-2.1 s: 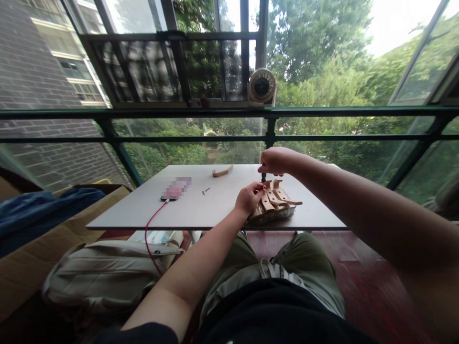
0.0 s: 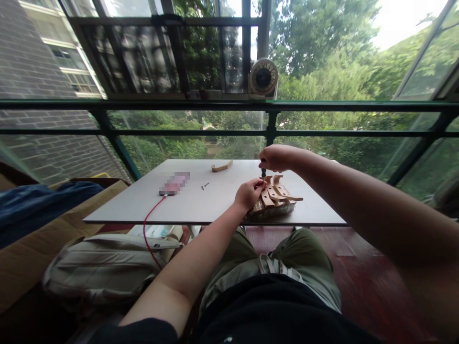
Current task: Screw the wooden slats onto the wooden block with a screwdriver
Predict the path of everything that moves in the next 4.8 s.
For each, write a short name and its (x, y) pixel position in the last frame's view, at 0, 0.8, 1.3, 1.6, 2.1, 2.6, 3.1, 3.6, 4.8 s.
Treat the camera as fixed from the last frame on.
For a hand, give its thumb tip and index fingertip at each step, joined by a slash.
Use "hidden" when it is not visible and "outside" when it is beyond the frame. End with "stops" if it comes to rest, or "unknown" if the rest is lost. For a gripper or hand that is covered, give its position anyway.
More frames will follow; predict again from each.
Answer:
right hand: (261, 167)/(267, 168) (257, 167)/(267, 166) (259, 169)/(263, 168) (254, 169)/(264, 168) (261, 168)/(255, 170) (253, 170)/(261, 168) (257, 163)/(264, 166) (264, 168)/(255, 164) (258, 164)/(263, 167)

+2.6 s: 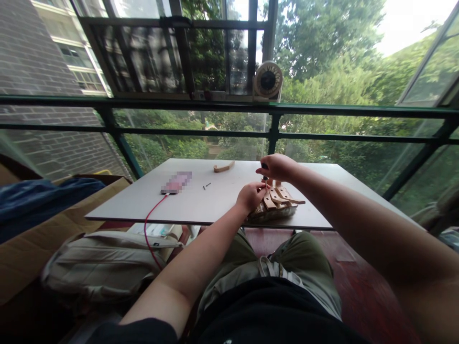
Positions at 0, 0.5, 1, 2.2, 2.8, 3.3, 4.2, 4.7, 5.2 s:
right hand: (257, 172)/(265, 170) (261, 165)/(267, 168) (268, 170)/(259, 166) (261, 166)/(266, 169) (268, 171)/(259, 166) (266, 174)/(264, 172) (268, 173)/(259, 169) (263, 172)/(266, 172) (262, 172)/(263, 170)

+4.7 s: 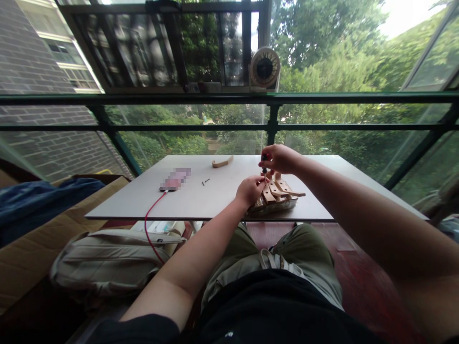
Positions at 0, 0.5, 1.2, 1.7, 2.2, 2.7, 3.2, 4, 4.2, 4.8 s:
right hand: (260, 165)/(263, 164) (259, 164)/(261, 163) (261, 162)/(268, 164) (261, 156)/(271, 161) (259, 158)/(271, 161) (266, 162)/(269, 166) (256, 161)/(272, 168) (265, 163)/(274, 166) (258, 161)/(272, 162) (273, 161)/(267, 163)

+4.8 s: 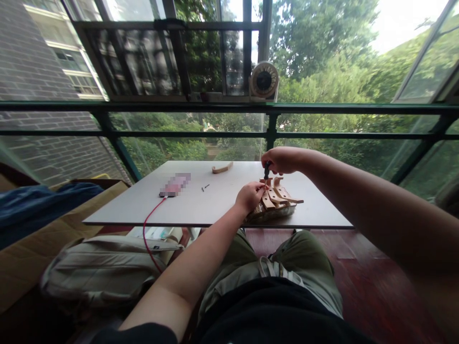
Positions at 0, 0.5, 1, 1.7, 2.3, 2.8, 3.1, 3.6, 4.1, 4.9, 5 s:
right hand: (272, 169)/(266, 171) (259, 171)/(272, 170) (263, 172)/(262, 165) (267, 170)/(265, 171) (256, 172)/(267, 171) (269, 170)/(263, 169) (267, 170)/(268, 170) (262, 170)/(276, 174) (257, 167)/(271, 169) (266, 169)/(277, 173) (265, 168)/(279, 172)

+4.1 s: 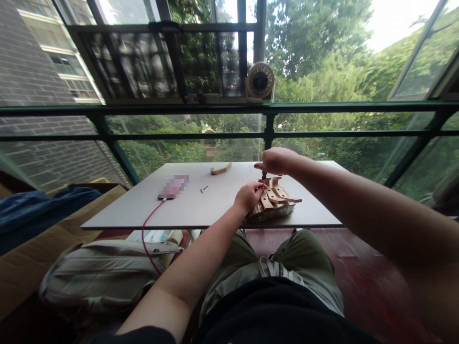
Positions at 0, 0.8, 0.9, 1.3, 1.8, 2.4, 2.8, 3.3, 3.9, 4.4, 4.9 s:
right hand: (254, 167)/(269, 169) (263, 169)/(274, 172) (262, 168)/(276, 172) (257, 165)/(269, 167) (265, 167)/(270, 171) (255, 165)/(269, 169) (253, 164)/(264, 165) (264, 170)/(264, 172) (256, 165)/(266, 167) (258, 165)/(265, 168) (262, 175)/(259, 171)

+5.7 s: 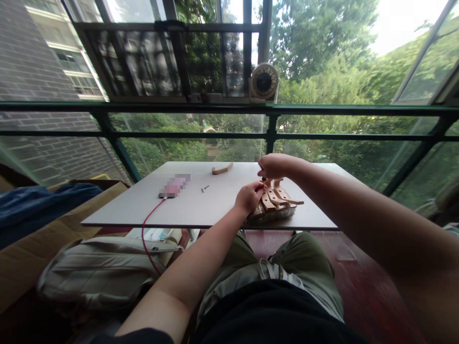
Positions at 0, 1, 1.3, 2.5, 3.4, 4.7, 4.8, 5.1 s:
right hand: (258, 175)/(265, 174) (263, 173)/(263, 168) (261, 172)/(271, 172) (253, 171)/(268, 169) (268, 174)/(275, 177) (267, 172)/(268, 175) (265, 172)/(270, 175) (260, 172)/(273, 175)

